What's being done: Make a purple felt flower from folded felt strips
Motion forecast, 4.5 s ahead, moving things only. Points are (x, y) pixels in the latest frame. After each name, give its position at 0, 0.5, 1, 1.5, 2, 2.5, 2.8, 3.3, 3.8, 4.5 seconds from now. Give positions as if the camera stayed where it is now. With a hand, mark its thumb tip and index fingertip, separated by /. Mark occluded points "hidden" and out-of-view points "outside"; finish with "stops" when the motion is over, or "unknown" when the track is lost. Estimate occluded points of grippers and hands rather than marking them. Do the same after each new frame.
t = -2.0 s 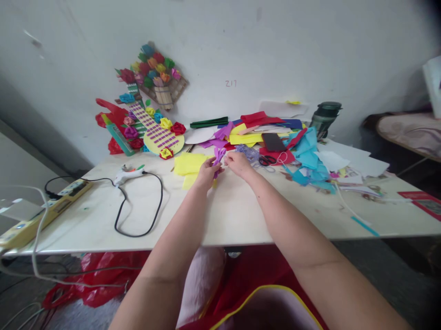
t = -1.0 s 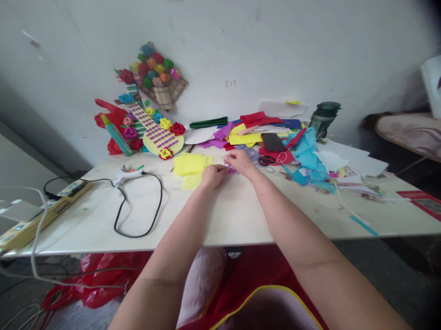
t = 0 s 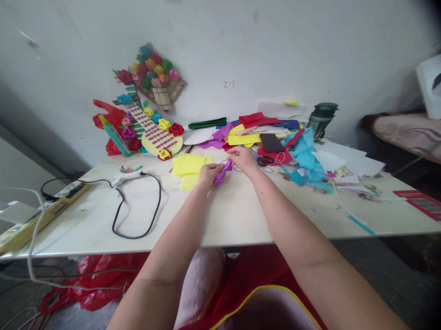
folded purple felt bundle: (223, 172) (223, 174) (223, 181) (223, 180) (219, 179) (221, 181) stops
left hand: (226, 165)/(223, 169) (227, 165)/(222, 171) (232, 170)/(226, 177) (229, 169)/(225, 176) (221, 167)/(219, 174) (220, 166)/(219, 172) (220, 165)/(220, 168) (219, 165)/(220, 168) (221, 165)/(220, 169) (218, 161)/(221, 167)
right hand: (230, 156)/(226, 154) (228, 167)/(223, 165) (232, 163)/(224, 156) (233, 162)/(226, 148) (239, 153)/(235, 150) (220, 170)/(221, 170) (221, 170)/(222, 173) (220, 173)/(222, 174) (222, 170)/(222, 174) (219, 169)/(220, 172)

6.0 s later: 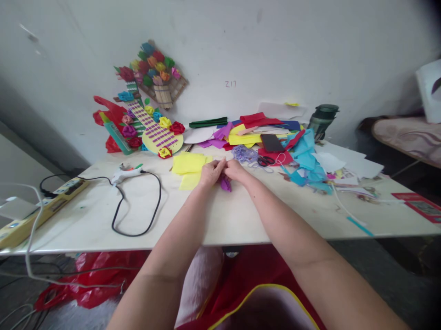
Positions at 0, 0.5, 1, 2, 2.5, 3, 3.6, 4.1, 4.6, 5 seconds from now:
left hand: (225, 160)/(224, 169) (230, 163)/(225, 166) (227, 174)/(227, 165) (224, 171)/(223, 174) (226, 172)/(224, 174) (226, 171)/(224, 172) (222, 170)/(221, 173) (226, 170)/(223, 173) stops
right hand: (221, 171)/(218, 174) (223, 169)/(222, 171) (221, 167)/(224, 171) (223, 163)/(224, 165) (224, 162)/(225, 164) (224, 163)/(226, 164) (221, 163)/(225, 165) stops

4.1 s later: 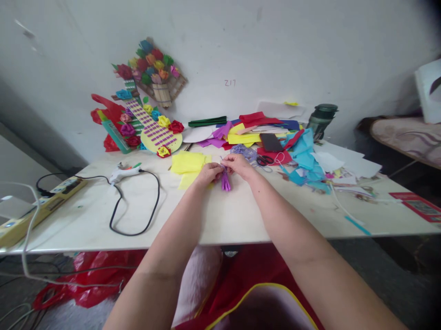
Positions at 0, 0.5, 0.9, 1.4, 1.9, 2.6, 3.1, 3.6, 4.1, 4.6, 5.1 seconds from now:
folded purple felt bundle: (225, 180) (225, 179) (225, 178) (224, 177) (223, 175) (224, 170) (224, 169) (222, 173) stops
right hand: (221, 163)/(223, 165) (221, 164)/(222, 165) (220, 164)/(222, 166) (221, 164)/(223, 166) (229, 159)/(227, 152) (222, 167)/(219, 158) (224, 165)/(221, 158) (224, 167)/(219, 162) (225, 168)/(222, 169) (225, 170)/(223, 168) (224, 168)/(223, 162)

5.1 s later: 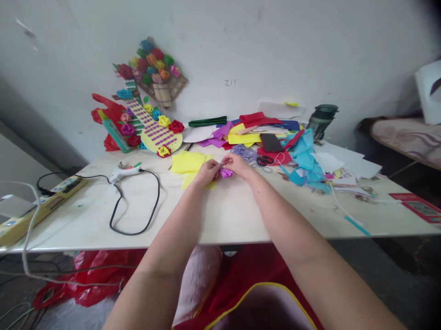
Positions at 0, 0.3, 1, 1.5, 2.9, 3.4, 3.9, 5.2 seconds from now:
strand of pale lavender yarn: hidden (220, 163) hidden hidden (222, 161) (223, 159) (224, 159) (227, 156)
right hand: (224, 168)/(223, 162) (223, 166)/(219, 163) (222, 165)/(218, 166) (220, 165)/(219, 168) (225, 164)/(223, 164) (224, 171)/(222, 166) (225, 168)/(223, 164) (231, 155)/(234, 158)

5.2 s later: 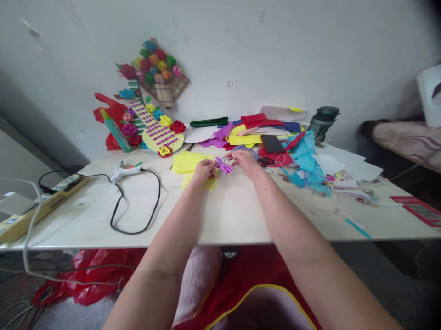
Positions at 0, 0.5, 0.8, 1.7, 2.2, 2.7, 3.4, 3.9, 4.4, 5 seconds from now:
folded purple felt bundle: (223, 166) (222, 166) (220, 170) (216, 173) (225, 169) (226, 175) (223, 173) (226, 173) (226, 174) (222, 172)
strand of pale lavender yarn: (228, 157) (217, 163) (220, 159) (215, 164) (220, 160) (221, 160) (219, 160) (222, 159) (222, 158) (218, 156)
left hand: (219, 161)/(214, 166) (217, 159)/(213, 163) (215, 155)/(210, 163) (210, 157)/(202, 163) (217, 156)/(212, 163) (221, 160)/(216, 163) (214, 161)/(217, 161) (221, 162)/(220, 168) unknown
right hand: (232, 155)/(235, 159) (227, 154)/(234, 157) (223, 158)/(230, 160) (220, 163)/(226, 163) (226, 154)/(227, 159) (220, 165)/(221, 164) (220, 160)/(224, 165) stops

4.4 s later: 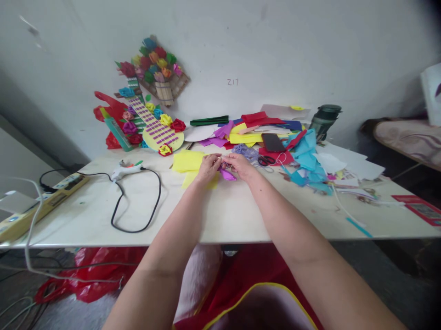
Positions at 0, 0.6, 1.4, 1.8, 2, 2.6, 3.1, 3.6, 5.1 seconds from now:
folded purple felt bundle: (227, 172) (223, 171) (219, 168) (219, 167) (218, 169) (218, 170) (217, 168) (222, 169) (219, 167)

